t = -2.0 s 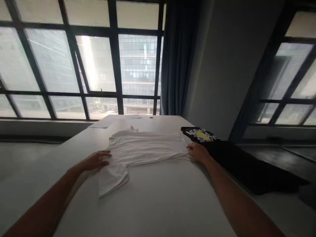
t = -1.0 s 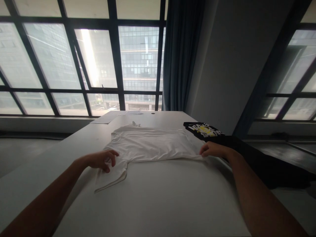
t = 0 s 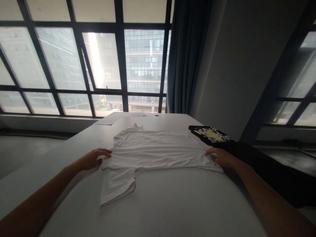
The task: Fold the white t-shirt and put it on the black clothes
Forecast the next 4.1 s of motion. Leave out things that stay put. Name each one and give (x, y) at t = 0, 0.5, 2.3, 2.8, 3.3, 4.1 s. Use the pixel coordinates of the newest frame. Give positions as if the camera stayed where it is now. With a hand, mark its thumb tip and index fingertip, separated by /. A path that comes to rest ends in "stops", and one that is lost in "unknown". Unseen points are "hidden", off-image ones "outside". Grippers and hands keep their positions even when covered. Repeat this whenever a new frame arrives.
white t-shirt: (156, 151) (158, 151) (156, 153) (155, 155) (155, 155) (158, 158)
left hand: (107, 158)/(111, 157) (115, 156)/(119, 157) (111, 161)/(115, 154) unknown
right hand: (215, 162)/(204, 156) (206, 160)/(204, 161) (205, 152)/(203, 147) (209, 160)/(205, 150) (212, 163)/(206, 151) (209, 154)/(204, 151)

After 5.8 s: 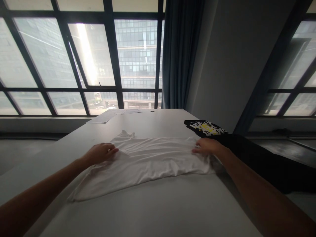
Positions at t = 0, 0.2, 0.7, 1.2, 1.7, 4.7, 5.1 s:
left hand: (117, 150)/(115, 154) (122, 135)/(123, 135) (122, 123)/(122, 122) (107, 153)/(112, 152) (109, 166)/(107, 166) (80, 170)/(89, 164) (85, 174)/(98, 166)
right hand: (192, 151)/(194, 147) (184, 141)/(185, 138) (189, 134)/(188, 133) (204, 150)/(199, 149) (206, 152)/(199, 149) (222, 168)/(223, 163) (200, 152)/(201, 150)

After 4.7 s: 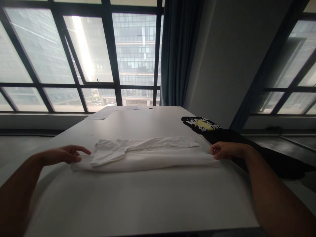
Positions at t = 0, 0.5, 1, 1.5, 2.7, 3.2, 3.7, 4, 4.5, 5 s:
white t-shirt: (149, 155) (150, 157) (147, 159) (147, 161) (148, 157) (156, 144) (157, 147) (157, 148) (148, 154) (151, 150)
left hand: (80, 160)/(88, 156) (85, 164)/(97, 158) (101, 168)/(104, 163) unknown
right hand: (214, 158)/(215, 155) (195, 145)/(196, 144) (190, 145)/(187, 145) (191, 146)/(190, 146) (179, 147)/(178, 141) (186, 144)/(189, 140) (181, 146)/(178, 144) (181, 150)/(177, 147) (173, 148)/(171, 146) (158, 133)/(158, 130)

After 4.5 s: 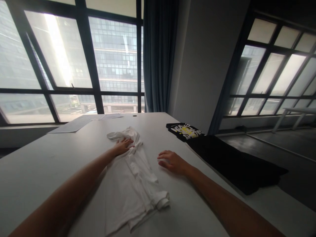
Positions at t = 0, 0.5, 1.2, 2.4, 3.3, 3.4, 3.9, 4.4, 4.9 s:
white t-shirt: (130, 172) (133, 167) (129, 161) (123, 165) (122, 167) (123, 168) (122, 163) (123, 164) (125, 166)
left hand: (134, 147)/(133, 142) (125, 150)/(125, 143) (119, 150)/(120, 144) (118, 205)/(119, 204) (124, 216)/(123, 201) (119, 201)/(119, 201) (123, 194)/(121, 188) (94, 208)/(110, 192) (96, 204)/(110, 191)
right hand: (157, 164)/(155, 161) (140, 146)/(140, 142) (129, 140)/(132, 139) (140, 196)/(138, 193) (141, 187)/(135, 184) (143, 181)/(136, 176) (128, 185)/(124, 181) (128, 189)/(125, 180) (159, 186)/(148, 179)

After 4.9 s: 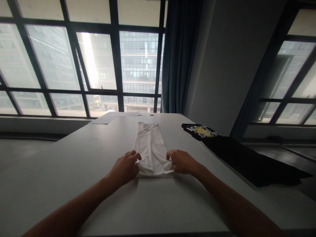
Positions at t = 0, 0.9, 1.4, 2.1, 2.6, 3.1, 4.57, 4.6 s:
white t-shirt: (151, 148) (150, 152) (151, 155) (149, 153) (149, 153) (149, 151) (151, 156) (151, 156)
left hand: (134, 167)/(141, 162) (128, 167)/(137, 166) (135, 165)/(138, 168) (135, 155)/(134, 148) (128, 156)/(132, 149) (132, 157)/(136, 158) (141, 151)/(143, 144) (144, 154)/(145, 146)
right hand: (176, 166)/(167, 161) (177, 164)/(167, 162) (171, 164)/(168, 167) (165, 154)/(164, 146) (170, 155)/(163, 150) (168, 157)/(163, 156) (162, 150)/(161, 143) (160, 152)/(158, 144)

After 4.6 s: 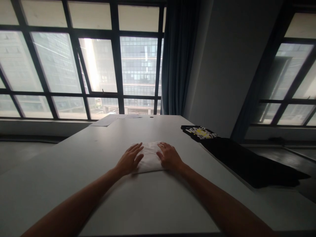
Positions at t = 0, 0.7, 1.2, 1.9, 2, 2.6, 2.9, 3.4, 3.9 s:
white t-shirt: (150, 157) (149, 169) (150, 168) (155, 171) (155, 169) (158, 163) (159, 150) (167, 123) (195, 131)
left hand: (142, 155)/(144, 147) (146, 163)/(146, 154) (142, 159)/(140, 151) (138, 154)/(138, 151) (137, 153)/(137, 152) (132, 162)/(129, 154) (132, 155)/(131, 151) (135, 150)/(135, 146) (136, 150)/(135, 147)
right hand: (158, 153)/(157, 145) (151, 160)/(150, 152) (153, 158)/(154, 150) (162, 159)/(165, 158) (161, 158)/(162, 155) (168, 150)/(164, 145) (168, 140)/(166, 134) (172, 117)/(171, 111) (204, 126)/(208, 124)

